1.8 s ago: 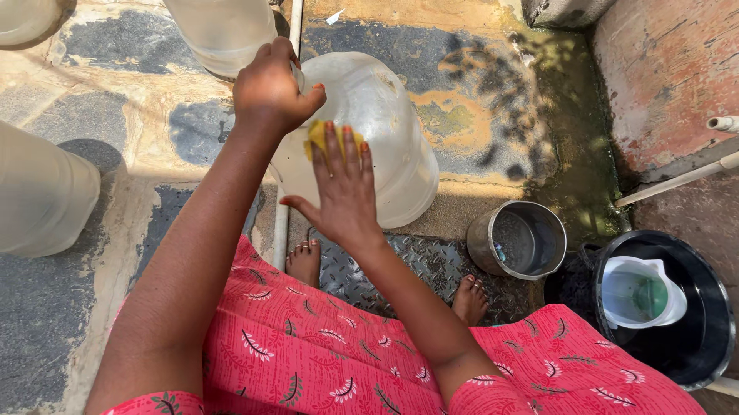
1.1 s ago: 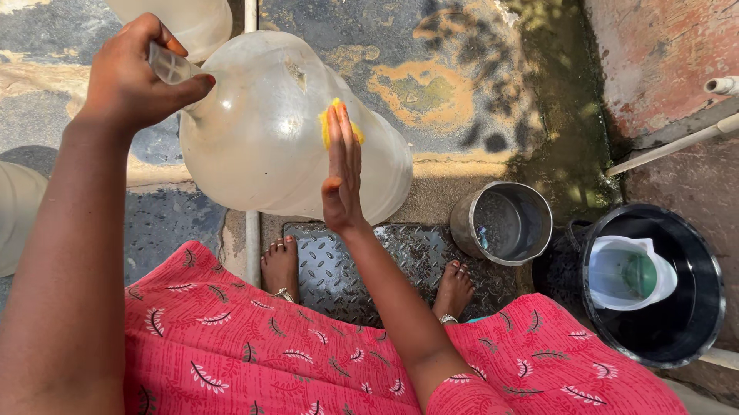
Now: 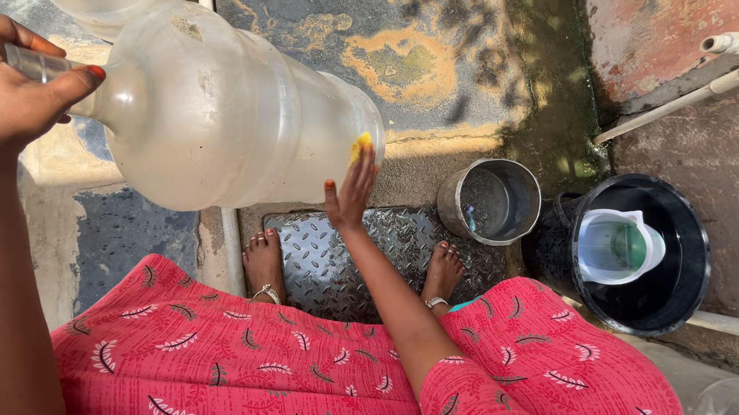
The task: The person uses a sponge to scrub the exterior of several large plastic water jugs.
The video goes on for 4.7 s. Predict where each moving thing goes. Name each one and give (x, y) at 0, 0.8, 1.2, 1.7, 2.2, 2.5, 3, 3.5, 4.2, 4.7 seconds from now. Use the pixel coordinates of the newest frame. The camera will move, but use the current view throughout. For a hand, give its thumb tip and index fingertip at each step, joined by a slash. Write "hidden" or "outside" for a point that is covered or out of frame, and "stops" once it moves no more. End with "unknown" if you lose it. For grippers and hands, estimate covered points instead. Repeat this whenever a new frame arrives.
yellow sponge: (361, 146) (364, 124) (360, 132) (391, 143) (392, 152) (396, 141) (323, 144) (272, 156) (262, 168) (234, 186)
left hand: (87, 77)/(53, 66) (108, 65)/(62, 53) (109, 58)/(62, 48) (99, 78)/(75, 74) (108, 89)/(93, 86) (105, 84)/(94, 84) (96, 52)/(68, 49) (97, 54)/(51, 46) (129, 58)/(84, 55) (134, 58)/(86, 51)
right hand: (328, 181)/(363, 147) (365, 127)/(359, 107) (332, 166)/(361, 133) (381, 163)/(389, 148) (374, 171)/(393, 154) (394, 155)/(399, 135) (300, 196)/(326, 143) (245, 236)/(267, 161) (224, 239)/(247, 162) (203, 249)/(200, 194)

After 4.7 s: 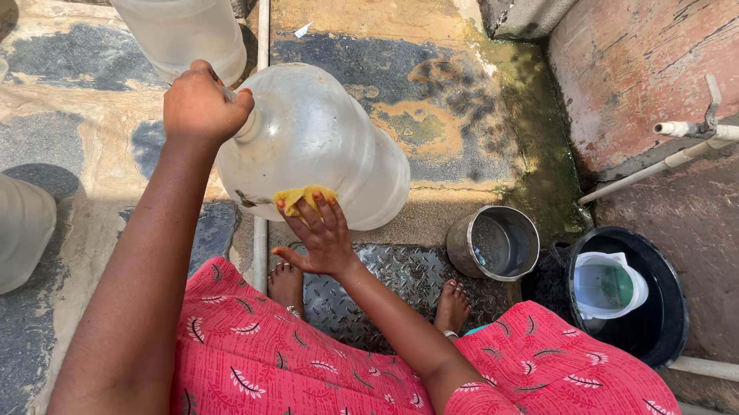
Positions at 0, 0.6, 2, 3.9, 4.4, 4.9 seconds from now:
large translucent plastic water jug: (312, 146) (338, 155) (299, 167) hidden hidden hidden
yellow sponge: (304, 198) (307, 172) hidden (428, 185) (392, 172) (339, 154)
left hand: (247, 96)/(212, 88) (293, 88)/(273, 84) (173, 110)/(164, 105) unknown
right hand: (269, 249)/(278, 201) (262, 237)/(287, 174) (433, 204)/(406, 205) (422, 203)/(425, 180) (450, 207)/(414, 202) (341, 206)/(345, 158)

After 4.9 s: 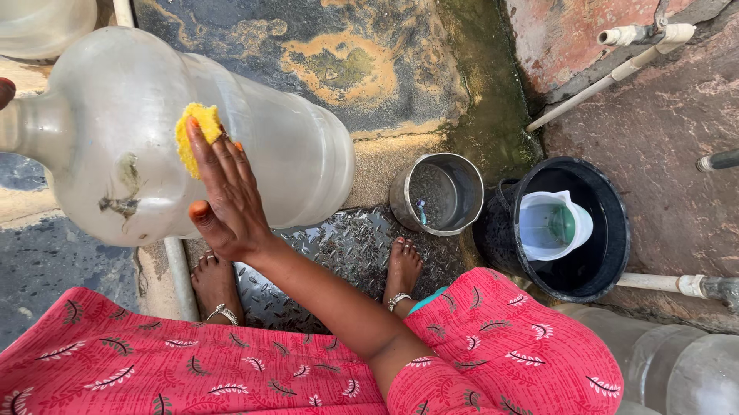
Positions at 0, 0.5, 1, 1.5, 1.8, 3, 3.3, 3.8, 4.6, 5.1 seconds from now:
large translucent plastic water jug: hidden (197, 131) (200, 120) (204, 148) (203, 141) (224, 169) (198, 160) (194, 153) (203, 141) (194, 133)
yellow sponge: (199, 136) (248, 141) (290, 123) (211, 42) (208, 183) (193, 163) (189, 158) (236, 116) (332, 136) (328, 138)
right hand: (212, 207)/(215, 137) (231, 207)/(258, 143) (271, 174)/(289, 118) (212, 63)/(209, 34) (175, 245)/(205, 158) (90, 297)/(97, 198) (172, 267)/(175, 184) (219, 214)/(230, 132) (330, 136)/(331, 114) (315, 149)/(331, 124)

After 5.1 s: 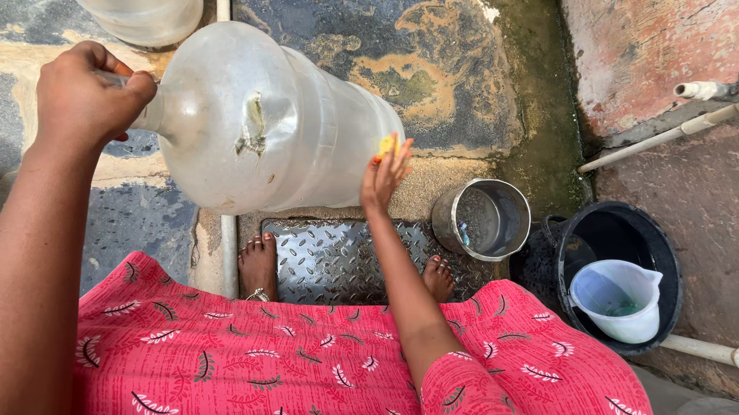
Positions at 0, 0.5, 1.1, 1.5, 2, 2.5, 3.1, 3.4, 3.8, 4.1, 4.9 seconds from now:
large translucent plastic water jug: (275, 124) (272, 119) (271, 124) (269, 131) (275, 132) (273, 132) (274, 128) (293, 145) (302, 146) (289, 141) (252, 141)
yellow sponge: (387, 146) (300, 159) (395, 177) (385, 165) (366, 141) (310, 134) (308, 139) (308, 112) (261, 151) (303, 97) (316, 134)
left hand: (146, 82)/(125, 86) (131, 76)/(110, 74) (118, 82)/(95, 84) (144, 91)/(89, 71) (163, 78)/(118, 63) (168, 78)/(125, 48) (163, 80)/(126, 76) (200, 96)/(167, 83) (208, 84)/(184, 79) (191, 88)/(168, 83) (88, 119)/(80, 122)
right hand: (374, 155)/(391, 134) (287, 203)/(311, 147) (415, 155)/(391, 156) (398, 135)/(404, 134) (353, 158)/(376, 125) (295, 184)/(324, 133) (294, 194)/(314, 140) (300, 133)/(304, 91) (222, 245)/(223, 153) (294, 175)/(298, 108) (294, 183)/(311, 134)

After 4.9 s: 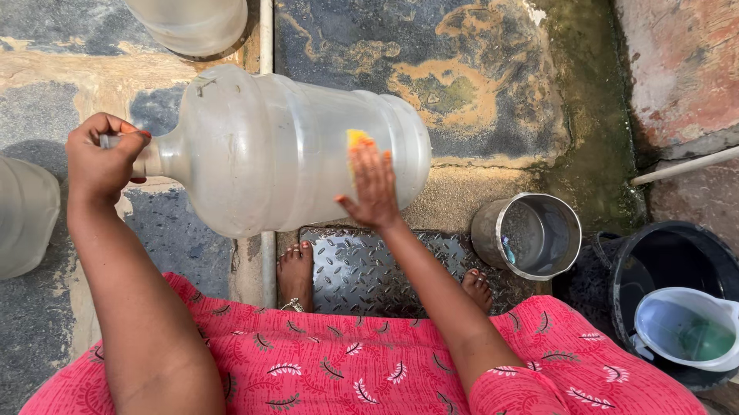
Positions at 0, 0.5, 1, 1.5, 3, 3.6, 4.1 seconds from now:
large translucent plastic water jug: (294, 153) (279, 165) (251, 169) (245, 162) (259, 136) (262, 138) (258, 147)
yellow sponge: (359, 148) (414, 165) (374, 186) (354, 117) hidden hidden (385, 144)
left hand: (143, 134)/(136, 136) (132, 129)/(79, 148) (341, 147)/(330, 122) (337, 151)/(327, 124) (349, 110)/(337, 92) (350, 110)/(337, 92) (348, 116)/(334, 99)
right hand: (336, 197)/(355, 148) (388, 158)/(401, 157) (340, 210)/(381, 182) (376, 124)/(345, 118) (395, 149)/(362, 156) (414, 148)/(374, 138) (415, 138)/(383, 135)

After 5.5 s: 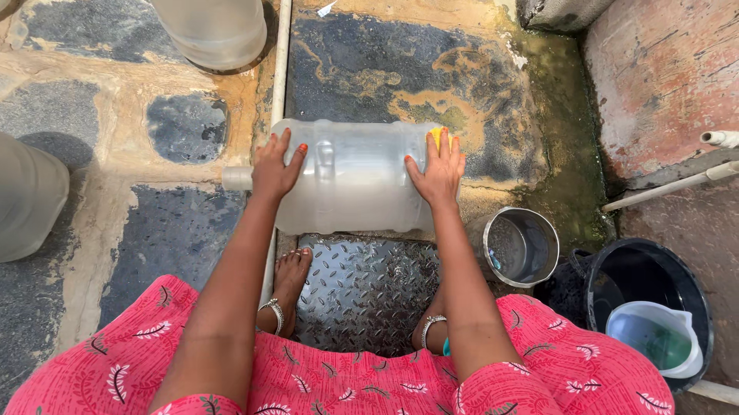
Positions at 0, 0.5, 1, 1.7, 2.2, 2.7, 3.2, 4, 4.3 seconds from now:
large translucent plastic water jug: (349, 176) (371, 174) (375, 175) (370, 170) (371, 156) (365, 185) (372, 174) stops
yellow sponge: (438, 138) (313, 167) (331, 133) (335, 177) (472, 186) (476, 170) (331, 162) (421, 160) (368, 162)
left hand: (304, 149)/(285, 126) (300, 142)/(305, 133) (304, 147)/(305, 135) (314, 155)/(302, 127) (292, 165)/(269, 148) (305, 151)/(272, 155) (302, 143)/(301, 126) (304, 137)/(306, 123) (306, 136)/(310, 124)
right hand: (408, 158)/(431, 134) (304, 206)/(313, 167) (319, 160)/(336, 129) (315, 219)/(337, 178) (454, 179)/(472, 171) (467, 156)/(480, 164) (341, 181)/(332, 157) (394, 178)/(421, 149) (355, 193)/(378, 159)

